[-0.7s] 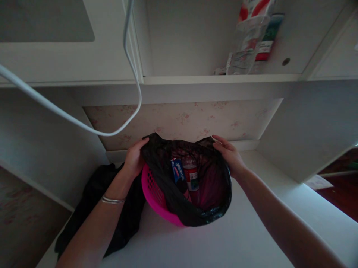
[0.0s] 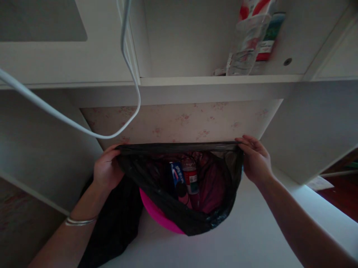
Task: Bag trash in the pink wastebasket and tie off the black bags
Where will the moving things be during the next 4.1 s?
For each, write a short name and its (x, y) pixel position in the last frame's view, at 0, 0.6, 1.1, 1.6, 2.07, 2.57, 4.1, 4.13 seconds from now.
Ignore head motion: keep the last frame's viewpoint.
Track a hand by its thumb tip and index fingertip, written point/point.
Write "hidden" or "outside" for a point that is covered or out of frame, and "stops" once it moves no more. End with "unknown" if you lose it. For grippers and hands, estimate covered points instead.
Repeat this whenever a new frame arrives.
filled black trash bag: (185, 186) (188, 190) (186, 177) (184, 175) (187, 180) (186, 174) (176, 185) (176, 185)
left hand: (122, 150)/(124, 145) (133, 179)/(130, 160) (110, 157)/(102, 153) (120, 149)/(116, 146) (118, 164)/(127, 147) (126, 162)/(128, 151) (169, 170)/(167, 162) (169, 170)/(167, 162)
right hand: (238, 143)/(243, 137) (236, 170)/(231, 166) (269, 148)/(272, 145) (250, 139)/(247, 138) (255, 167)/(237, 144) (242, 150)/(234, 143) (175, 179)/(172, 176) (176, 177)/(174, 175)

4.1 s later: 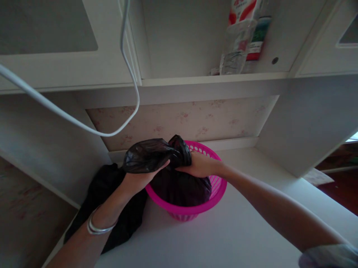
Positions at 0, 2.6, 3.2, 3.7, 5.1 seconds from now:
filled black trash bag: (176, 175) (180, 224) (183, 208) (186, 205) (192, 219)
left hand: (169, 160)/(167, 154) (121, 166)/(117, 166) (106, 161)/(98, 169) (106, 173)/(104, 159) unknown
right hand: (176, 169)/(174, 167) (196, 188)/(190, 179) (262, 163)/(262, 159) (281, 169)/(258, 150) (233, 196)/(219, 185)

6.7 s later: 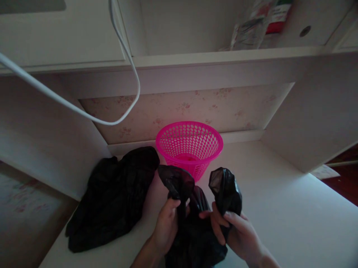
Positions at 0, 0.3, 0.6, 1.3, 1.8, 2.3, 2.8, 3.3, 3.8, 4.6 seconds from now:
filled black trash bag: (196, 231) (194, 233) (197, 234) (196, 248) (195, 238) (195, 237) (193, 237) (190, 237) (195, 241) (193, 241)
left hand: (182, 197)/(186, 203) (186, 194)/(184, 194) (190, 200)/(189, 200) (204, 227)/(206, 215) (201, 229)/(204, 223) (202, 240)/(204, 239) (188, 195)/(187, 191) (187, 206)/(190, 198) (193, 232)/(206, 216) (187, 220)/(190, 224)
right hand: (223, 209)/(220, 228) (226, 210)/(206, 223) (203, 223)/(197, 223) (198, 219)/(186, 213) (211, 194)/(207, 179) (199, 183)/(202, 197) (219, 203)/(198, 214) (193, 208)/(196, 214) (202, 213)/(196, 207) (200, 215)/(199, 203)

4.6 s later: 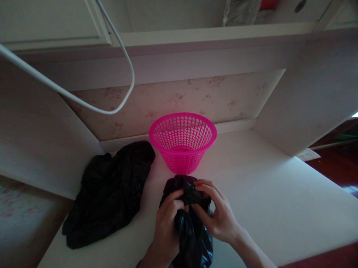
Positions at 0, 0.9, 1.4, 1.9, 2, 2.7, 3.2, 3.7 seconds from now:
filled black trash bag: (190, 227) (202, 223) (201, 210) (204, 217) (205, 217) (195, 210) (196, 217) (210, 230)
left hand: (183, 208)/(186, 211) (185, 221)/(202, 210) (192, 227)/(207, 222) (194, 233)/(213, 226) (195, 233)/(211, 228) (197, 244)/(205, 241) outside/(200, 267) (202, 194)/(207, 200)
right hand: (197, 203)/(195, 191) (206, 182)/(202, 182) (200, 179)/(201, 179) (193, 185)/(203, 188) (191, 188)/(202, 189) (195, 171)/(194, 175) (199, 167)/(197, 169) (201, 186)/(199, 177)

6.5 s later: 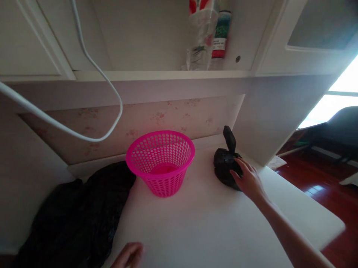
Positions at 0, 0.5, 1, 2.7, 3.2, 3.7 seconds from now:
filled black trash bag: (228, 165) (223, 172) stops
empty black trash bag: (76, 220) (50, 250) outside outside hidden (138, 264)
right hand: (232, 168)/(233, 159) (179, 217)/(176, 216) (146, 226)/(149, 214) (213, 193)/(205, 184) (209, 208)/(200, 200) unknown

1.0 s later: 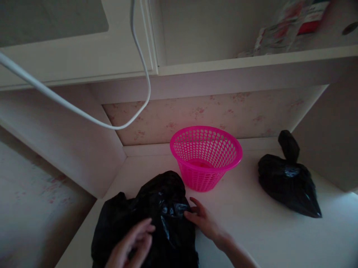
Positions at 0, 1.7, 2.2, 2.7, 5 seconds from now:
empty black trash bag: (148, 223) (202, 244) (229, 264) (200, 236) hidden
right hand: (185, 211)/(184, 202) (272, 204)/(255, 191) (268, 219)/(253, 206) unknown

